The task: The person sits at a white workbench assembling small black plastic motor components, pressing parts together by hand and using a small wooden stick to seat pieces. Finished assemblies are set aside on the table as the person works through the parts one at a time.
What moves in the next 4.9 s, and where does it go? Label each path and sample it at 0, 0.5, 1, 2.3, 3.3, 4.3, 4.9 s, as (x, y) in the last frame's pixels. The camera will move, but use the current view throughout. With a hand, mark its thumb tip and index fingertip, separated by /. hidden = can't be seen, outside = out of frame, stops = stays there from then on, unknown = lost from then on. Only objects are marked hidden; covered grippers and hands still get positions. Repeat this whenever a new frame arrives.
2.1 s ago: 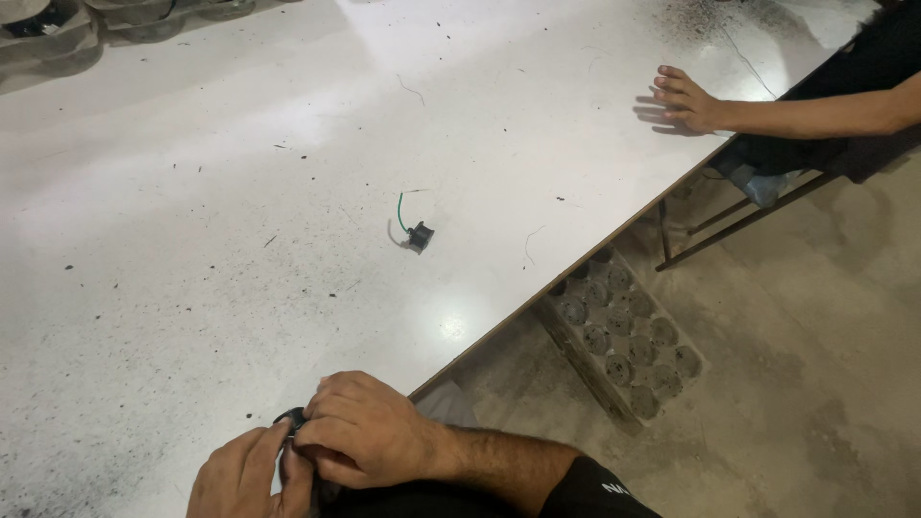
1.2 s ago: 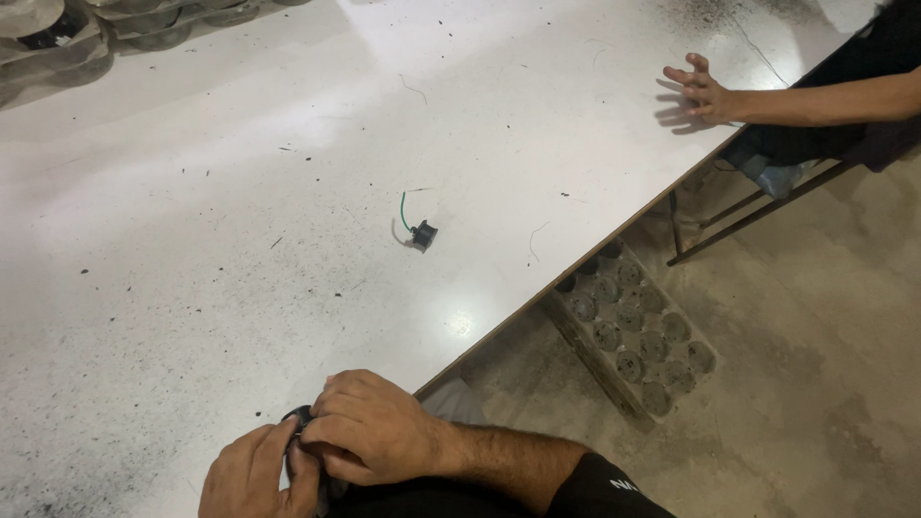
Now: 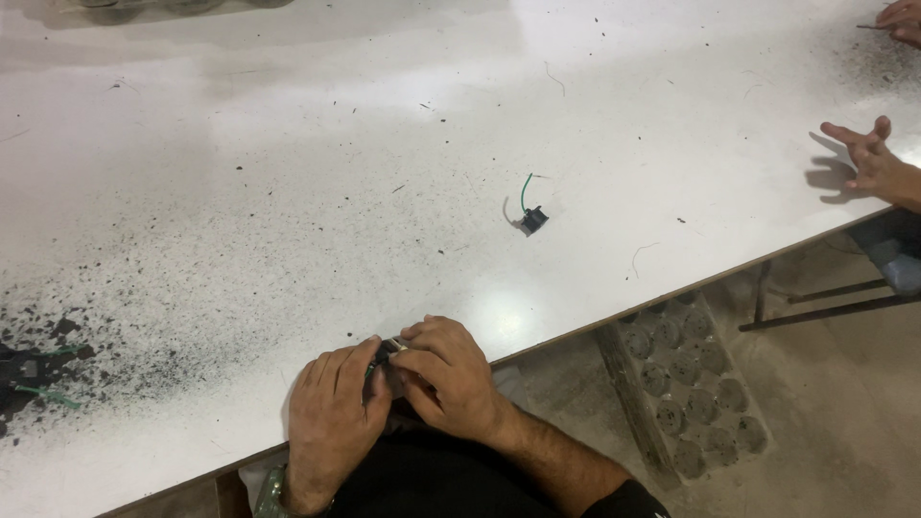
small blade with taped handle: (399, 344) (390, 347) (368, 352) (384, 338) (410, 253) (395, 296) (449, 266)
black coil with green wire: (534, 220) (534, 220) (534, 220) (534, 220) (534, 220) (407, 336) (466, 300)
black coil with green wire: (384, 353) (376, 356) (351, 358) (370, 357) (393, 344) (396, 345) (457, 310)
left hand: (379, 372)/(370, 343) (373, 376)/(364, 346) (345, 377)/(338, 349) (368, 371)/(359, 343) (383, 381)/(376, 344) (380, 381)/(384, 341) (389, 385)/(383, 339)
right hand: (398, 374)/(395, 361) (386, 381)/(387, 364) (367, 384)/(365, 367) (388, 384)/(385, 353) (442, 244)/(419, 266) (403, 369)/(390, 304) (451, 315)/(440, 280)

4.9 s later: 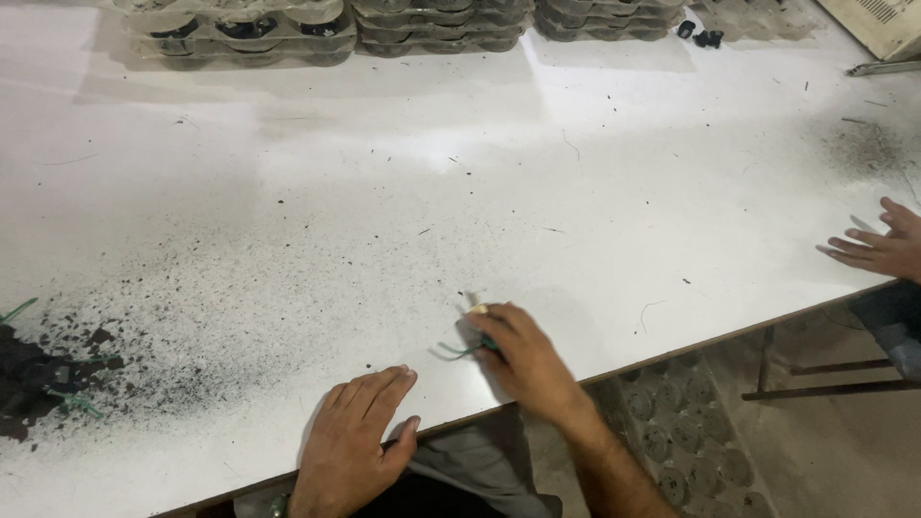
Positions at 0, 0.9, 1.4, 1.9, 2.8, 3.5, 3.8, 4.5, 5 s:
small blade with taped handle: (476, 305) (569, 277) (564, 281) (562, 279) (558, 283) (383, 357) (389, 352) (687, 284) (529, 302)
black coil with green wire: hidden (34, 367) (34, 367) (236, 375) (241, 383) (379, 393) (393, 389) (672, 250) (869, 164)
black coil with green wire: hidden hidden hidden (215, 371) (251, 383) (355, 400) (360, 405) (348, 408) (350, 401)
left hand: (409, 422)/(408, 373) (404, 402)/(399, 359) (95, 387)/outside (259, 383)/(238, 352) (304, 385)/(256, 334) (355, 418)/(354, 379) (358, 420)/(362, 384) (344, 426)/(347, 395) (348, 413)/(333, 392)
right hand: (475, 355)/(466, 318) (558, 317)/(570, 289) (549, 315)/(562, 291) (549, 316)/(561, 289) (544, 318)/(553, 290) (383, 416)/(379, 370) (385, 410)/(382, 366) (636, 299)/(676, 281) (506, 348)/(518, 317)

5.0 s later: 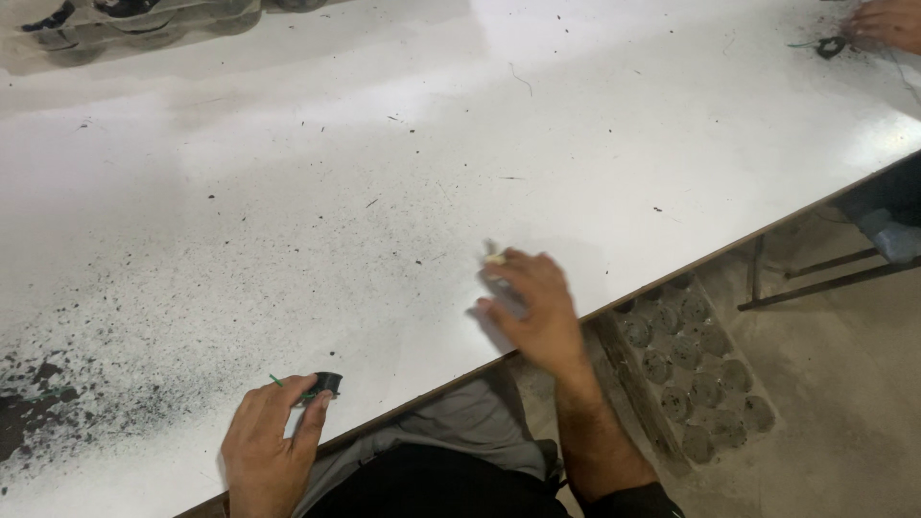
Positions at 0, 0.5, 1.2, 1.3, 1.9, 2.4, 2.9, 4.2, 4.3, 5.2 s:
small blade with taped handle: (494, 256) (347, 355) (659, 204) (651, 204) (387, 310) (392, 304) (400, 295) (399, 317) (404, 320) (389, 346)
black coil with green wire: (325, 384) (354, 386) (748, 135) (773, 118) hidden hidden hidden hidden hidden hidden
black coil with green wire: hidden hidden hidden hidden hidden hidden hidden (278, 407) (285, 410) (340, 431)
black coil with green wire: hidden hidden hidden hidden hidden hidden hidden (223, 407) (229, 406) (262, 391)
black coil with green wire: outside outside outside outside outside hidden hidden (214, 393) stops
black coil with green wire: outside outside outside outside outside hidden hidden (244, 372) stops
left hand: (326, 396)/(306, 379) (354, 415)/(330, 376) (359, 410)/(331, 374) (359, 404)/(334, 372) (283, 381)/(277, 359) outside (291, 358)/(267, 318) (277, 429)/(265, 397) (289, 433)/(279, 393) (348, 451)/(340, 433)
right hand: (476, 307)/(485, 274) (360, 406)/(349, 362) (624, 229)/(649, 213) (613, 229)/(640, 210) (390, 361)/(388, 322) (393, 355)/(394, 318) (405, 345)/(402, 307) (401, 369)/(399, 333) (404, 368)/(404, 337) (398, 384)/(388, 361)

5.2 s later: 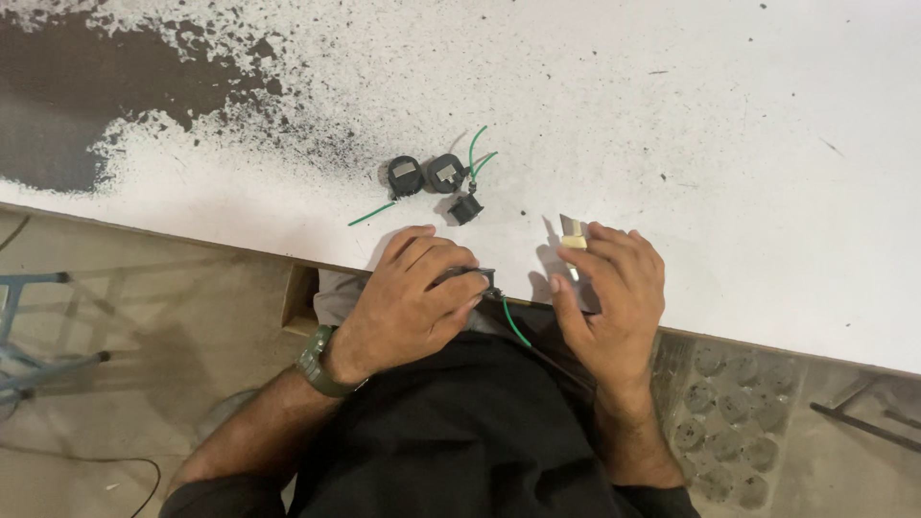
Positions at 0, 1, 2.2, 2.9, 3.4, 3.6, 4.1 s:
small blade with taped handle: (573, 235) (617, 268) (559, 324) (562, 322) (562, 303) (568, 296) (571, 277)
black coil with green wire: (479, 281) (543, 274) (545, 280) (545, 281) (545, 268) (544, 262) (548, 251)
left hand: (474, 302)/(482, 284) (522, 298)/(521, 264) (530, 303)/(523, 290) (529, 303)/(525, 288) (530, 287)/(525, 270) (529, 282)/(523, 265) (530, 277)/(520, 260)
right hand: (554, 275)/(564, 249) (600, 295)/(607, 284) (551, 316)/(561, 318) (550, 313)/(563, 313) (554, 291)/(562, 288) (556, 282)/(564, 276) (557, 266)/(567, 257)

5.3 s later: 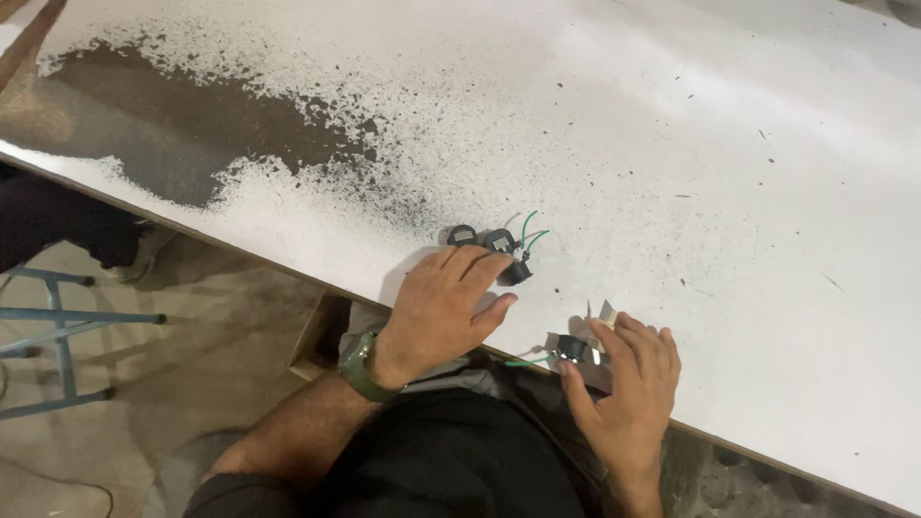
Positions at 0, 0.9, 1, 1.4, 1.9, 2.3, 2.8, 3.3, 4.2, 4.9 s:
small blade with taped handle: (606, 317) (602, 326) (599, 323) (589, 310) (589, 359) (572, 379) (569, 379) (568, 378) (586, 383) (580, 383)
black coil with green wire: (571, 348) (606, 293) stops
black coil with green wire: (514, 272) (559, 322) (560, 325) (561, 331) (563, 335) stops
left hand: (510, 300)/(507, 260) (536, 341)/(536, 313) (529, 333)/(535, 292) (541, 341)/(546, 322) (540, 351)/(544, 330) (539, 354)/(544, 330) (539, 355)/(538, 341) (537, 361)/(535, 349) (540, 364)/(532, 355) (537, 355)/(534, 347)
right hand: (565, 363)/(597, 323) (554, 358)/(589, 330) (551, 358)/(588, 327) (559, 348)/(577, 318) (580, 373)/(592, 366) (566, 376)/(575, 369) (566, 375)/(569, 371) (569, 379)/(572, 371) (586, 382)/(591, 376) (584, 384)/(581, 378)

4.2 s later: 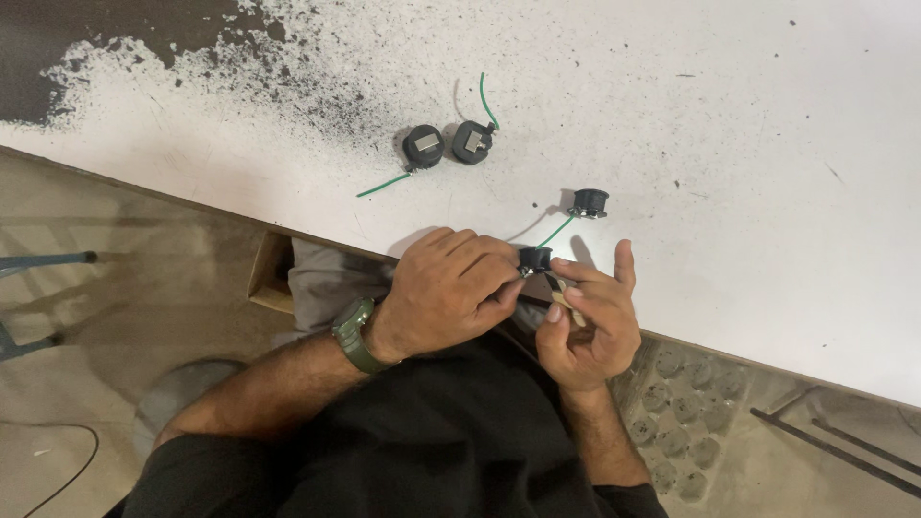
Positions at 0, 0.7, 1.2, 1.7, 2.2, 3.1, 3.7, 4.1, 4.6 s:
small blade with taped handle: (564, 299) (557, 299) (567, 277) (571, 267) (615, 163) (600, 162) (606, 175) (610, 177) (590, 209)
black coil with green wire: (589, 203) (589, 203) (589, 203) (589, 203) (578, 193) (576, 210) (585, 210) (589, 211) (572, 246)
black coil with green wire: (534, 259) (534, 257) (541, 244) (537, 241) (533, 228) (560, 228) (566, 229) (571, 229) (557, 252)
left hand: (514, 284)/(505, 276) (510, 274)/(507, 266) (517, 262)/(509, 253) (519, 264)/(509, 249) (513, 240)/(509, 226) (527, 260)/(550, 211) (521, 266)/(550, 220) (522, 264)/(551, 219) (516, 276)/(545, 231)
right hand: (564, 297)/(571, 293) (562, 298)/(559, 295) (569, 275)/(568, 271) (565, 271)/(574, 265) (587, 206)/(609, 166) (555, 238)/(586, 182) (570, 237)/(599, 190) (571, 237)/(603, 191) (545, 262)/(580, 212)

